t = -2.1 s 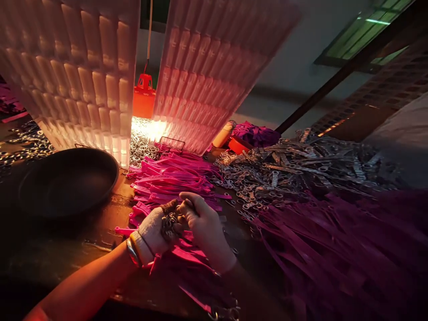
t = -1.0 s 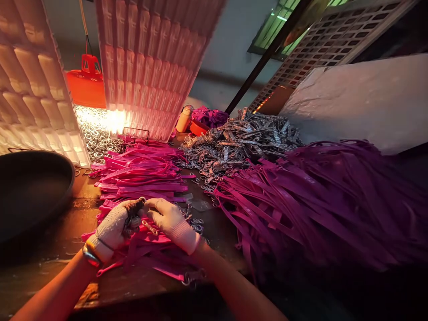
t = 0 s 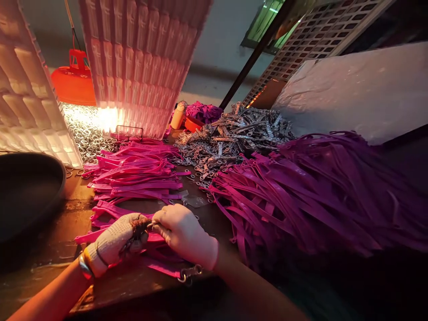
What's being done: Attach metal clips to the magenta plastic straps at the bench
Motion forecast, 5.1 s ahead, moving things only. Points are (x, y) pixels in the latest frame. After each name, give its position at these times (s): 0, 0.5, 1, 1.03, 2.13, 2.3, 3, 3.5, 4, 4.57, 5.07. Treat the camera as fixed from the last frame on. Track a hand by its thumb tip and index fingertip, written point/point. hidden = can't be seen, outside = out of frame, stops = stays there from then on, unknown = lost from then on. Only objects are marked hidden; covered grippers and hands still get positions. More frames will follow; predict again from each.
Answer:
bunch of metal rings: (132, 241) (140, 246) (165, 222) (167, 217) (158, 218) (158, 227) (162, 228) hidden hidden (149, 224) (151, 225)
metal split ring: (150, 225) hidden hidden hidden (184, 206) (178, 208) (177, 208) hidden hidden hidden hidden
magenta plastic strap: hidden hidden hidden hidden hidden hidden (132, 250) (147, 243) (153, 214) hidden hidden
left hand: (151, 222)/(147, 234) (158, 226)/(151, 238) (187, 204)/(178, 210) (189, 202)/(181, 207) (183, 200)/(174, 208) (181, 207)/(170, 214) (175, 220)/(173, 226) (177, 226)/(176, 232) unknown
right hand: (153, 225)/(155, 227) (161, 229)/(170, 239) (181, 213)/(187, 228) (187, 208)/(188, 222) (191, 206)/(183, 199) (181, 210)/(174, 203) (179, 213)/(175, 202) (177, 228)/(180, 223) (190, 197)/(194, 199) (195, 175)/(193, 176) (157, 206)/(156, 198)

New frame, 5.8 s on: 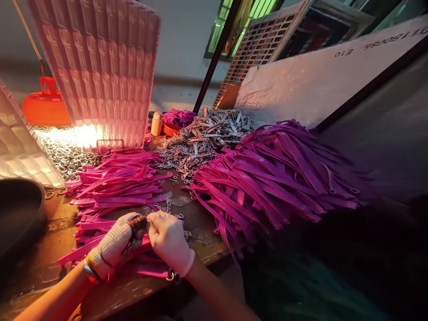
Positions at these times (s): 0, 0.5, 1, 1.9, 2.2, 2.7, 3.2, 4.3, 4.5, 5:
bunch of metal rings: (132, 243) (125, 237) (126, 237) (130, 237) hidden hidden hidden (132, 224) (135, 224) (138, 233)
right hand: (153, 222)/(150, 229) (146, 222)/(146, 228) (155, 205)/(156, 216) (151, 221)/(148, 220) (151, 221)/(149, 219) (149, 220)/(147, 216) (145, 229)/(149, 224) (180, 178)/(180, 177) (171, 185)/(165, 185) (154, 210)/(149, 200)

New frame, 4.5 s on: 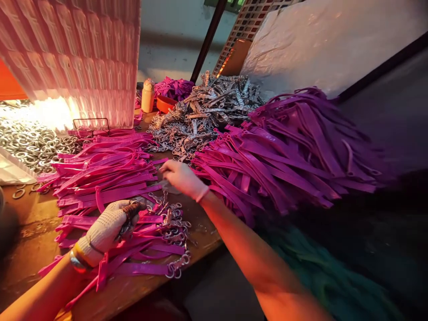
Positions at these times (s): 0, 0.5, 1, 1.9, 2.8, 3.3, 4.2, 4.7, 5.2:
bunch of metal rings: (126, 228) (129, 239) (126, 238) hidden (90, 243) (97, 250) (108, 262) hidden hidden
magenta plastic strap: hidden hidden hidden hidden (118, 278) (128, 283) (132, 285) (112, 237) (102, 237)
left hand: (143, 207)/(142, 215) (147, 215)/(144, 219) (144, 218)/(145, 220) (102, 227)/(105, 226) (105, 215)/(109, 221) unknown
right hand: (166, 174)/(159, 173) (148, 207)/(141, 196) (143, 221)/(151, 224) (135, 186)/(137, 191) unknown

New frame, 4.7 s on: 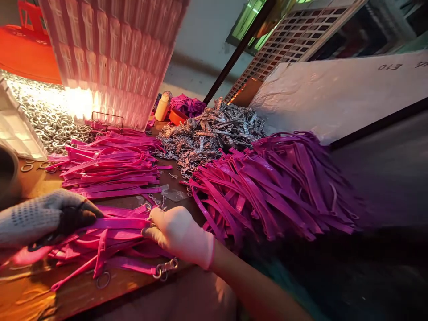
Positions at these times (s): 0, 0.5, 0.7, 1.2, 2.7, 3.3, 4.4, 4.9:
bunch of metal rings: hidden hidden hidden (97, 320) hidden (118, 263) hidden hidden
magenta plastic strap: (110, 224) (102, 221) (102, 221) (102, 221) hidden hidden hidden hidden
magenta plastic strap: hidden hidden hidden hidden hidden (109, 213) (115, 206) (125, 213)
right hand: (141, 233)/(154, 224) (184, 176)/(184, 179) (182, 174)/(183, 177) (140, 259)/(137, 246) (159, 193)/(157, 200) (150, 239)/(141, 230) (145, 251)/(151, 248) (180, 176)/(181, 179)

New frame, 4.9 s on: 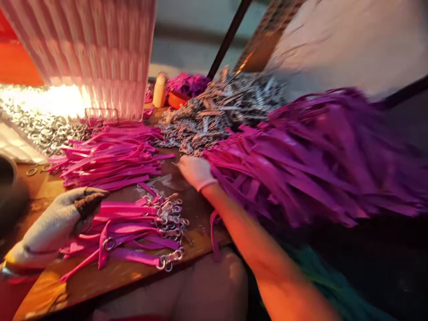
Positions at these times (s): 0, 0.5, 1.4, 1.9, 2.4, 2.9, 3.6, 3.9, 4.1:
bunch of metal rings: hidden hidden (104, 297) (103, 286) hidden hidden hidden hidden hidden
magenta plastic strap: hidden hidden hidden hidden hidden (122, 177) (145, 204) (138, 207) (137, 208)
metal swivel clip: hidden hidden hidden hidden hidden hidden (154, 197) (151, 199) (148, 204)
left hand: (99, 198)/(101, 201) (103, 256)/(114, 243) (129, 259)/(127, 267) (126, 243)/(119, 260) (124, 211)/(133, 210) (124, 213)/(135, 210) (117, 223)/(130, 202) (111, 238)/(125, 215) (114, 248)/(134, 229)
right hand: (180, 166)/(182, 168) (184, 165)/(183, 164) (145, 260)/(136, 247) (127, 257)/(128, 254) (139, 193)/(143, 194) (148, 167)/(151, 170) (150, 175)/(149, 177) (152, 182)/(153, 181) (149, 185)/(146, 185)

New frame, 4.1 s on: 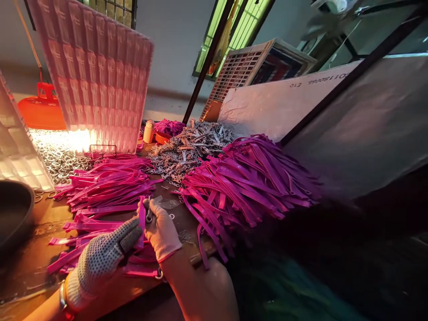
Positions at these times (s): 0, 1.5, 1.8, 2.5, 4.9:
bunch of metal rings: hidden hidden hidden (110, 239) (130, 238)
magenta plastic strap: (142, 218) (142, 208) (141, 210) (135, 221) hidden
metal swivel clip: (149, 216) (145, 229) hidden hidden hidden
left hand: (127, 248)/(143, 228) (137, 239)/(143, 238) (141, 245)/(146, 251) (121, 220)/(124, 215) (145, 217)/(141, 227)
right hand: (149, 200)/(147, 201) (150, 235)/(149, 224) (149, 246)/(151, 240) (169, 182)/(168, 184) (152, 225)/(148, 237)

